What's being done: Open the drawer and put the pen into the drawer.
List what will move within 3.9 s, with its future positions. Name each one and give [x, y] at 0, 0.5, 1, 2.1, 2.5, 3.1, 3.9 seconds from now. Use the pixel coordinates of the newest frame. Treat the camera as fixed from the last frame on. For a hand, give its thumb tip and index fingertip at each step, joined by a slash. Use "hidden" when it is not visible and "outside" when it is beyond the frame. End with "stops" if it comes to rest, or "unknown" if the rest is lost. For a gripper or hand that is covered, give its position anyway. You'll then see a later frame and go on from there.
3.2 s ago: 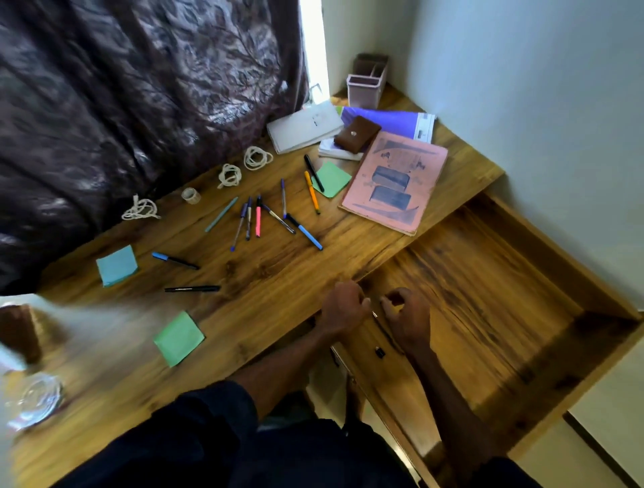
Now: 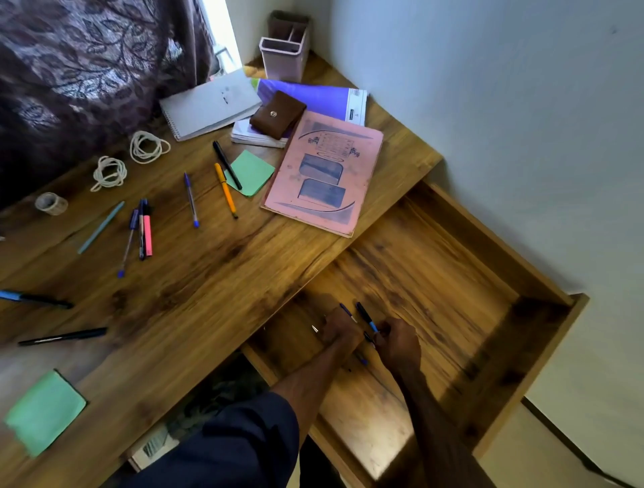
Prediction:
pink pen with black cap: [147, 228] [147, 228] [147, 228] [147, 228] [147, 228] [147, 228] [202, 256]
clear ballpoint pen with blue cap: [129, 242] [129, 242] [129, 242] [129, 242] [127, 237] [114, 254] [173, 282]
right hand: [378, 337]/[375, 332] [376, 332]/[377, 328] [368, 334]/[374, 321] [155, 324]/[178, 295] [157, 290]/[152, 281] [146, 246]/[141, 247] [204, 279]/[207, 278]

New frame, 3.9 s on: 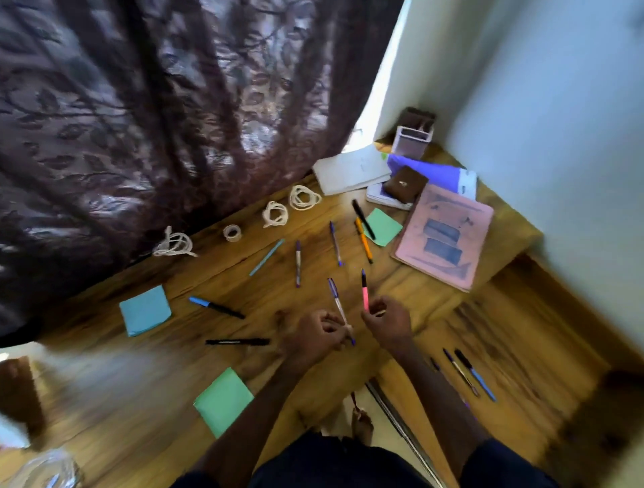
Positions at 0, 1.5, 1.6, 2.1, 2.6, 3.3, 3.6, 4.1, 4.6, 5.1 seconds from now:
pink pen with black cap: [365, 294] [488, 446] [487, 445] [490, 444] [493, 442] [492, 441] [499, 451] stops
clear ballpoint pen with blue cap: [341, 311] [472, 451] [466, 450] [474, 454] [474, 452] [478, 449] hidden hidden hidden hidden
slim black pen: [238, 342] [238, 342] [238, 342] [238, 342] [238, 342] [238, 342] [238, 342] [238, 342] [253, 339] [245, 321]
left hand: [351, 328]/[342, 327] [478, 459]/[467, 456] [475, 460]/[460, 455] [488, 468]/[466, 454] [488, 470]/[466, 451] [482, 448]/[464, 440] [476, 423]/[476, 434] [351, 349]/[352, 347] [229, 344]/[232, 338] [220, 334]/[233, 321]
right hand: [363, 313]/[367, 312] [494, 456]/[492, 449] [493, 457]/[493, 450] [496, 455]/[496, 449] [499, 452]/[497, 446] [491, 442]/[497, 438] [476, 409]/[479, 400] [360, 350]/[361, 341] [261, 350]/[265, 337] [243, 327]/[240, 318]

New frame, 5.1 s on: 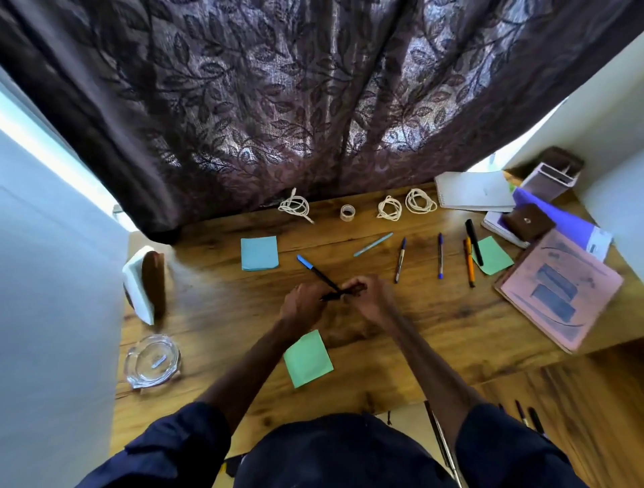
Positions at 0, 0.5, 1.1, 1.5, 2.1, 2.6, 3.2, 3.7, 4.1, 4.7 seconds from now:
slim black pen: [339, 294] [301, 283] [351, 289] [450, 346] [570, 463] [569, 475] [566, 481] outside outside outside
black pen with light blue cap: [319, 274] [319, 273] [361, 305] [454, 369] [584, 483] outside outside outside stops
left hand: [324, 296]/[336, 289] [305, 277]/[300, 279] [355, 283]/[355, 283] [459, 344]/[454, 340] [577, 458]/[564, 454] [574, 471]/[566, 465] [573, 478]/[557, 465] outside/[600, 487] outside outside/[563, 487]
right hand: [343, 298]/[343, 289] [326, 290]/[334, 286] [368, 323]/[375, 317] [451, 357]/[446, 357] outside/[586, 483] outside outside outside outside outside

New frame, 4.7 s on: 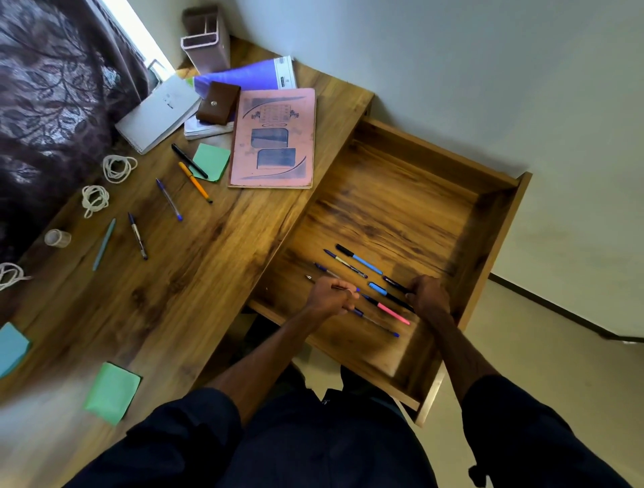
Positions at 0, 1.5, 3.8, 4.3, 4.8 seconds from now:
white and grey pen with dark blue cap: [137, 235] [137, 235] hidden hidden [366, 251]
clear ballpoint pen with blue cap: [169, 199] [169, 199] [394, 240] [375, 239] [374, 239]
left hand: [354, 295]/[354, 290] [133, 281]/[135, 278] unknown
right hand: [408, 296]/[410, 287] [160, 232]/[165, 233] [394, 246]/[395, 246] [382, 245]/[382, 244] [380, 248]/[382, 245]

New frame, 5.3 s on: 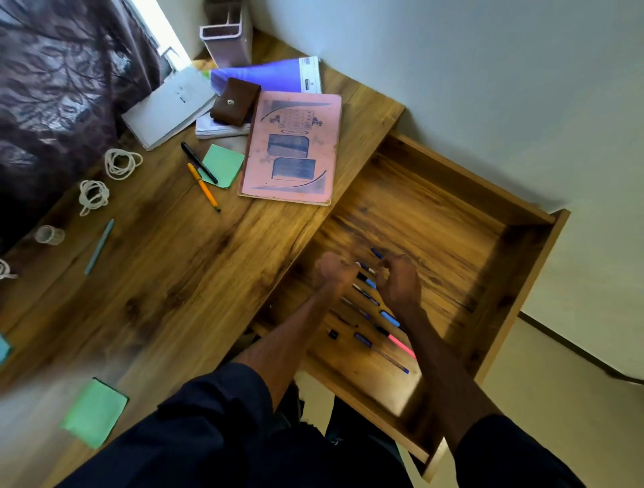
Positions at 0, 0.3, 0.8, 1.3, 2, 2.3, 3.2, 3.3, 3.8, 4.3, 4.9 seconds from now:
orange pen: [203, 187] [203, 187] [203, 187] [200, 184] [238, 239] [308, 273] [419, 306] [420, 309] stops
teal pen: [99, 247] [99, 247] [99, 247] [100, 243] [205, 228] [305, 244] [377, 285] [377, 287] [383, 296] [407, 291] [431, 307]
left hand: [357, 264]/[350, 270] [295, 247]/[284, 263] [146, 285]/[147, 283] [90, 257]/[84, 252] [194, 240]/[199, 241] [297, 258]/[299, 257] [375, 300]/[375, 300] [376, 300]/[375, 301] [383, 308]/[383, 309] [409, 302]/[405, 302] [384, 317]/[383, 313]
right hand: [380, 274]/[381, 266] [311, 253]/[313, 249] [203, 271]/[214, 257] [197, 205]/[213, 200] [239, 265]/[243, 268] [306, 297]/[311, 300] [434, 321]/[430, 314] [435, 322]/[432, 315] [435, 323]/[434, 317] [411, 294]/[409, 294] [437, 312]/[437, 311]

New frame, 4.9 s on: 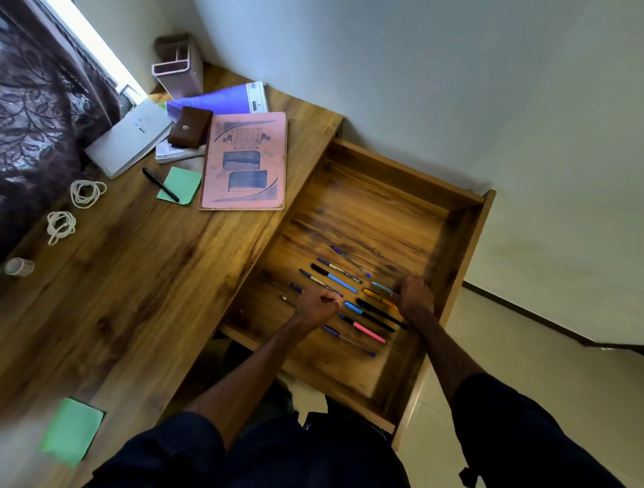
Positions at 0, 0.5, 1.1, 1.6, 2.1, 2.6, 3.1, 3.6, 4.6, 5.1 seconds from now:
thick black pen: [161, 185] [161, 185] [161, 185] [161, 185] [161, 185] [158, 184] [125, 242] [203, 264] [392, 277] [382, 270]
left hand: [340, 302]/[340, 300] [333, 307]/[333, 306] [259, 273]/[264, 272] [135, 305]/[135, 298] [123, 300]/[119, 279] [127, 276]/[123, 260] [93, 230]/[100, 233] [185, 264]/[188, 256] [314, 290]/[315, 290] [289, 286]/[290, 285]
right hand: [393, 295]/[393, 294] [392, 296]/[394, 291] [286, 259]/[288, 250] [184, 292]/[188, 277] [159, 265]/[163, 257] [168, 196]/[182, 195] [149, 254]/[149, 252] [208, 275]/[207, 268] [394, 283]/[395, 277] [377, 275]/[382, 267]

